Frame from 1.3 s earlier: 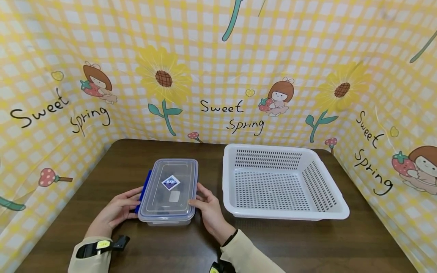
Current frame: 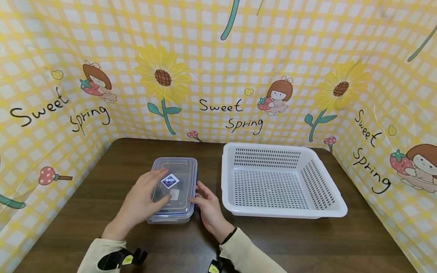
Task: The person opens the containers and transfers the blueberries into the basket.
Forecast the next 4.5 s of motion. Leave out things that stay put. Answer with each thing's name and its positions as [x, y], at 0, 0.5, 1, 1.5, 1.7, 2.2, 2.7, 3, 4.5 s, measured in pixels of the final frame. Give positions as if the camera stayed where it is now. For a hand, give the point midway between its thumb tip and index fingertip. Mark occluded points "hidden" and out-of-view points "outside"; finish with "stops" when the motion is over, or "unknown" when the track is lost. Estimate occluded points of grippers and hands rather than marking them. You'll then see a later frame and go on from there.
clear plastic lid with blue seal and label: [169, 186] [169, 186] [169, 186] [168, 185] [168, 185] [166, 181] [157, 160] [137, 162] [120, 179]
left hand: [163, 182] [184, 199] [183, 208] [182, 209] [182, 209] [174, 198] [140, 175] [110, 164] [77, 191]

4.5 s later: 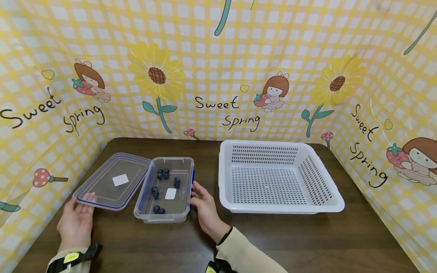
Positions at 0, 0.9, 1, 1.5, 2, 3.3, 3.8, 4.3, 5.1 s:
right hand: [184, 190] [183, 191] [184, 190] [184, 191] [183, 190] [183, 190] [183, 190] [181, 188] [156, 175]

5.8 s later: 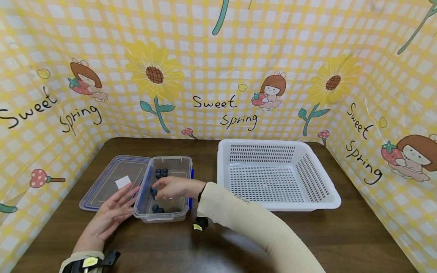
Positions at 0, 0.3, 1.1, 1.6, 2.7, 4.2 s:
dark blueberry: [156, 208] [156, 208] [156, 208] hidden [159, 206] [199, 150]
right hand: [148, 192] [151, 201] [153, 207] [151, 213] [151, 203] [192, 147]

